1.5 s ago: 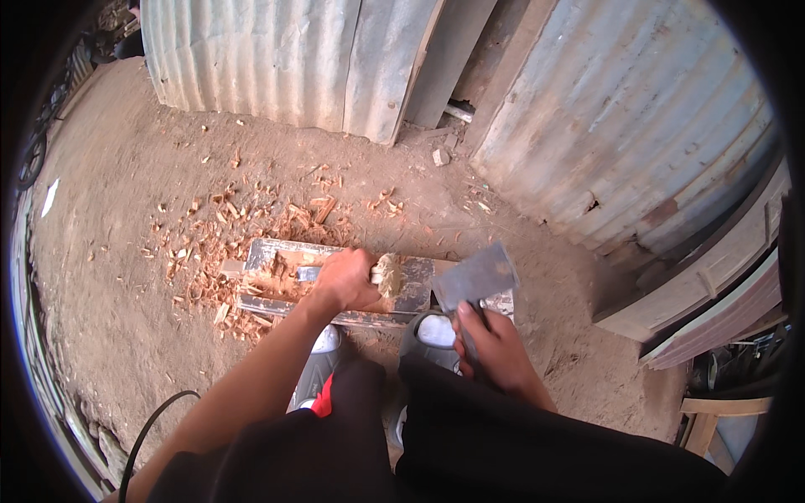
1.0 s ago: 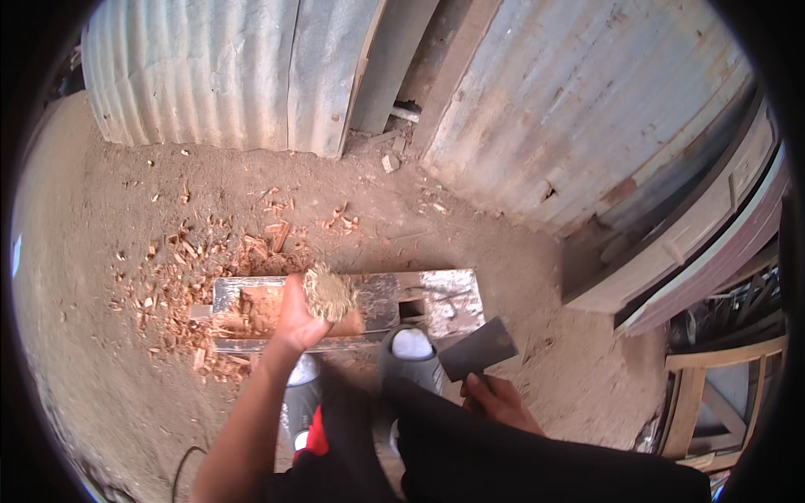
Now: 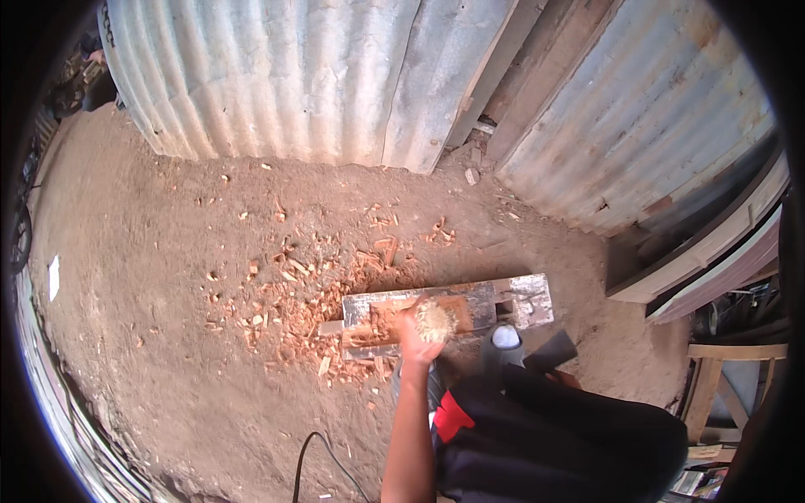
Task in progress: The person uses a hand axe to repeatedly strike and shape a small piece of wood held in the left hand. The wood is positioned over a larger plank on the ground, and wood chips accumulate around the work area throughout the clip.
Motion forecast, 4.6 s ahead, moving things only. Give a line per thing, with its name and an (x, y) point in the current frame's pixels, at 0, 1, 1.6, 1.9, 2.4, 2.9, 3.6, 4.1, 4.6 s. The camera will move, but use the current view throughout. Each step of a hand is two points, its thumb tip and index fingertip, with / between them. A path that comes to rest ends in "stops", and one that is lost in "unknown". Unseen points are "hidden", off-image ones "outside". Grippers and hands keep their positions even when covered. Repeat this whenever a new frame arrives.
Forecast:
chisel with frayed wooden handle: (430, 321) (405, 297) (426, 291) (340, 324) (335, 330) (382, 313) (400, 312) (373, 314) (405, 337)
hand axe with dark handle: (550, 356) (596, 393) (632, 397) (617, 383) (601, 388) (620, 400) (631, 387) (635, 401) (635, 389)
left hand: (435, 306)/(436, 291) (414, 289)/(419, 297) (419, 296)/(426, 297) (336, 304)/(341, 305) (333, 316)/(345, 329) (399, 302)/(392, 305) (412, 297)/(411, 312) (378, 314)/(380, 304) (432, 313)/(417, 321)
right hand: (542, 374)/(537, 370) outside outside outside outside outside outside/(538, 488) (582, 500)/(566, 479) outside/(555, 497)

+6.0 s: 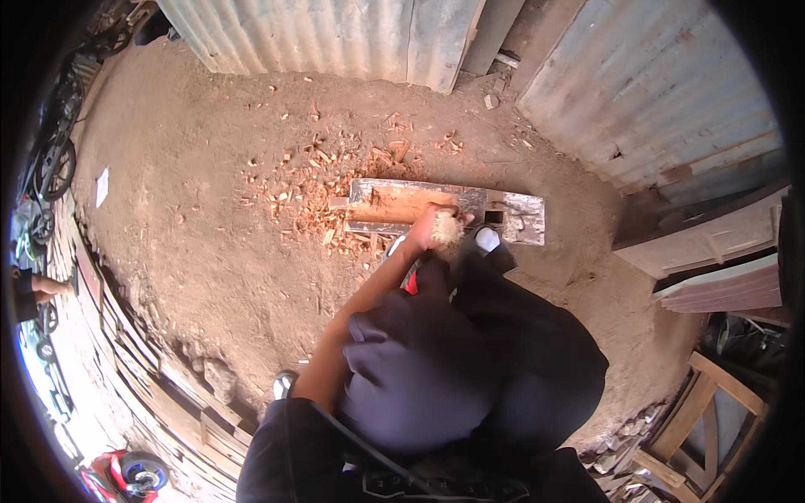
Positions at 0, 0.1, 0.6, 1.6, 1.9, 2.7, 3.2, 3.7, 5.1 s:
chisel with frayed wooden handle: (447, 226) (429, 225) (431, 234) (378, 194) (367, 213) (362, 211) (375, 214) (459, 216) (458, 210)
hand axe with dark handle: (499, 262) (497, 264) (510, 260) (510, 256) (515, 236) (506, 223) (511, 223) (521, 224) (518, 218)
left hand: (442, 207)/(456, 211) (431, 206)/(443, 213) (455, 224)/(436, 231) (393, 179)/(398, 183) (378, 202)/(380, 199) (383, 196)/(381, 207) (395, 201)/(396, 206) (473, 217)/(471, 208) (478, 212)/(478, 192)
right hand: (366, 380)/(378, 369) (365, 385)/(376, 374) (366, 391)/(375, 377) (491, 330)/(503, 283) (503, 252)/(506, 260) (497, 230)/(497, 241) (503, 230)/(501, 239) (507, 228)/(503, 228) (509, 216)/(507, 226)

